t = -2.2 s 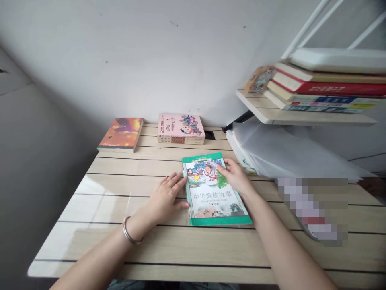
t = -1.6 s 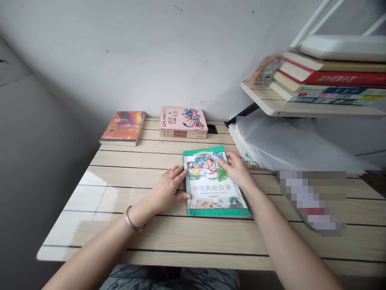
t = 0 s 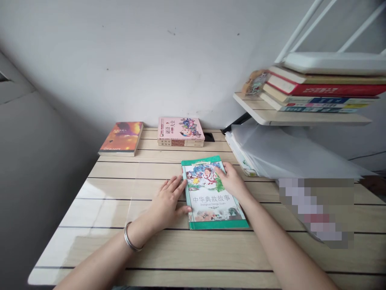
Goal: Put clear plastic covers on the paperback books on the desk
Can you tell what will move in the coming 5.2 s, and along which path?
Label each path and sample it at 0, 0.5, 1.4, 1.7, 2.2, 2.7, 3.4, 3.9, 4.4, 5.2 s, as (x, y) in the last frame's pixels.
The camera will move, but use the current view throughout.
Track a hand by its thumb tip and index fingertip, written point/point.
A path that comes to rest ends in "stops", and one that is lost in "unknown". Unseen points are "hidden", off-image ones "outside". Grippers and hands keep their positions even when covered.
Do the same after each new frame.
green illustrated paperback book: (210, 192) (210, 189) (209, 191) (208, 192) (208, 192) (210, 189) (211, 190) (207, 191) (206, 196) (202, 194)
clear plastic book cover: (178, 195) (178, 194) (178, 194) (178, 194) (178, 194) (178, 193) (179, 195) (173, 198) (173, 198) (161, 199)
left hand: (192, 210)/(186, 181) (193, 210)/(187, 181) (193, 209)/(185, 181) (192, 208)/(185, 180) (192, 208)/(184, 180) (191, 207)/(185, 180) (190, 207)/(185, 180) (186, 192)/(188, 192) (187, 202)/(186, 193) (155, 162)/(155, 165)
right hand: (216, 167)/(217, 167) (215, 164)/(215, 165) (215, 171)/(214, 170) (219, 174)/(219, 180) (218, 177)/(223, 184) (220, 175)/(224, 168) (218, 174)/(219, 170) (207, 163)/(195, 163) (180, 150)/(177, 152) (174, 148)/(174, 152)

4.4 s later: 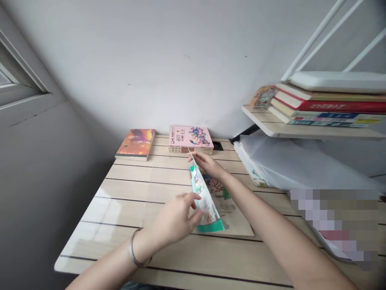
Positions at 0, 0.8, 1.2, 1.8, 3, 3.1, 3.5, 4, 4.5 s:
green illustrated paperback book: (216, 201) (212, 200) (204, 198) (199, 201) (203, 218) (203, 218) (206, 222) (210, 233) (208, 236)
clear plastic book cover: (184, 201) (173, 202) (170, 194) (180, 202) (197, 202) (197, 202) (202, 207) (194, 191) (192, 191)
left hand: (198, 205)/(197, 197) (168, 167)/(167, 170) (161, 156)/(174, 164) (226, 244)/(229, 228) (173, 232)/(178, 235) (168, 213)/(174, 216) (171, 178)/(168, 178) (176, 182)/(170, 176) (174, 188)/(171, 178)
right hand: (192, 156)/(188, 158) (186, 154)/(185, 158) (186, 155)/(187, 161) (171, 166)/(177, 168) (216, 173)/(220, 183) (218, 172)/(220, 182) (237, 185)/(231, 186) (237, 198)/(231, 201) (221, 191)/(223, 201)

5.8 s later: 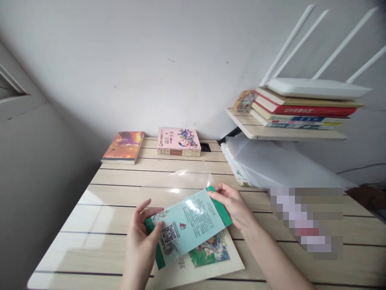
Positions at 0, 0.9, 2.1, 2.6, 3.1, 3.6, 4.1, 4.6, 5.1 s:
clear plastic book cover: (182, 195) (186, 208) (189, 202) (190, 202) (190, 198) (187, 196) (186, 194) (186, 197) (190, 197)
left hand: (163, 216)/(149, 201) (160, 203)/(148, 197) (159, 205)/(152, 197) (159, 204)/(152, 198) (156, 205)/(154, 200) (159, 205)/(153, 200) (159, 203)/(154, 198) (158, 210)/(155, 208) (155, 235)/(154, 217)
right hand: (208, 191)/(216, 194) (213, 192)/(214, 186) (212, 200)/(213, 190) (212, 200)/(213, 190) (212, 198)/(216, 191) (214, 196)/(215, 189) (213, 196)/(213, 188) (212, 194)/(214, 189) (214, 193)/(217, 187)

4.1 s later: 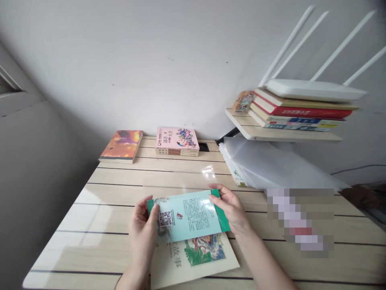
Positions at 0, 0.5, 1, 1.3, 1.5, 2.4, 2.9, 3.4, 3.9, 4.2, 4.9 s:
green illustrated paperback book: (190, 232) (190, 232) (192, 232) (193, 231) (194, 230) (173, 201) (173, 201) (174, 201) (174, 201) stops
clear plastic book cover: (183, 193) (183, 197) (187, 197) (189, 191) (192, 190) (174, 179) (173, 180) (173, 182) (173, 182) stops
left hand: (157, 203)/(151, 198) (155, 209)/(153, 207) (152, 234)/(151, 216) (161, 231)/(161, 219) (162, 225)/(162, 218) (139, 189)/(143, 183) (149, 168)/(149, 172) (147, 173)/(148, 178) (146, 172)/(147, 179) (149, 175)/(147, 175) (148, 174)/(150, 178)
right hand: (210, 195)/(210, 188) (209, 194)/(211, 189) (211, 192)/(214, 187) (214, 192)/(217, 186) (217, 191)/(220, 185) (195, 171)/(199, 167) (194, 171)/(198, 167) (197, 172)/(195, 173) stops

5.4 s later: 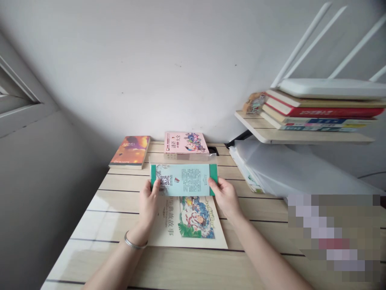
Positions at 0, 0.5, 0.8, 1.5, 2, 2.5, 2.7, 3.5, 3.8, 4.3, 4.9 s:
green illustrated paperback book: (186, 204) (186, 203) (186, 203) (186, 202) (186, 201) (185, 201) (185, 201) (186, 202) (187, 201) (188, 214) (187, 217)
clear plastic book cover: (185, 184) (185, 183) (185, 184) (185, 183) (185, 183) (183, 185) (184, 185) (185, 184) (186, 185) (187, 204) (187, 217)
left hand: (159, 180)/(160, 186) (162, 182)/(162, 181) (162, 181)/(162, 181) (162, 181)/(162, 182) (164, 181)/(162, 180) (164, 184)/(162, 178) (163, 183)/(161, 178) (163, 184)/(160, 180) (162, 186)/(161, 180) (163, 198)/(163, 200) (154, 215)/(167, 207)
right hand: (208, 179)/(204, 180) (210, 179)/(207, 182) (210, 178)/(210, 186) (206, 180)/(204, 178) (207, 179)/(206, 181) (204, 182)/(205, 179) (204, 181)/(205, 179) (206, 181)/(208, 182) (206, 182)/(208, 179) (210, 206)/(201, 201) (222, 221)/(206, 219)

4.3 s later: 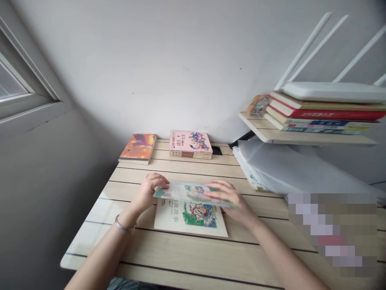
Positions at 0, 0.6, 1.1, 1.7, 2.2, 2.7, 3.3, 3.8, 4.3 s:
green illustrated paperback book: (191, 205) (190, 208) (190, 207) (190, 212) (207, 203) (201, 203) (201, 200) (203, 197) (207, 199)
clear plastic book cover: (191, 196) (190, 208) (190, 207) (190, 212) (207, 203) (201, 203) (201, 200) (203, 197) (207, 199)
left hand: (168, 189)/(168, 191) (160, 204)/(172, 198) (177, 211)/(183, 198) (191, 197)/(185, 187) (192, 189)/(192, 187) (190, 192)/(190, 189) (188, 186)/(189, 186) (190, 186)/(189, 186) (186, 187)/(181, 185)
right hand: (212, 199)/(204, 194) (223, 214)/(208, 211) (229, 211)/(227, 210) (217, 234)/(211, 237) (222, 189)/(220, 186) unknown

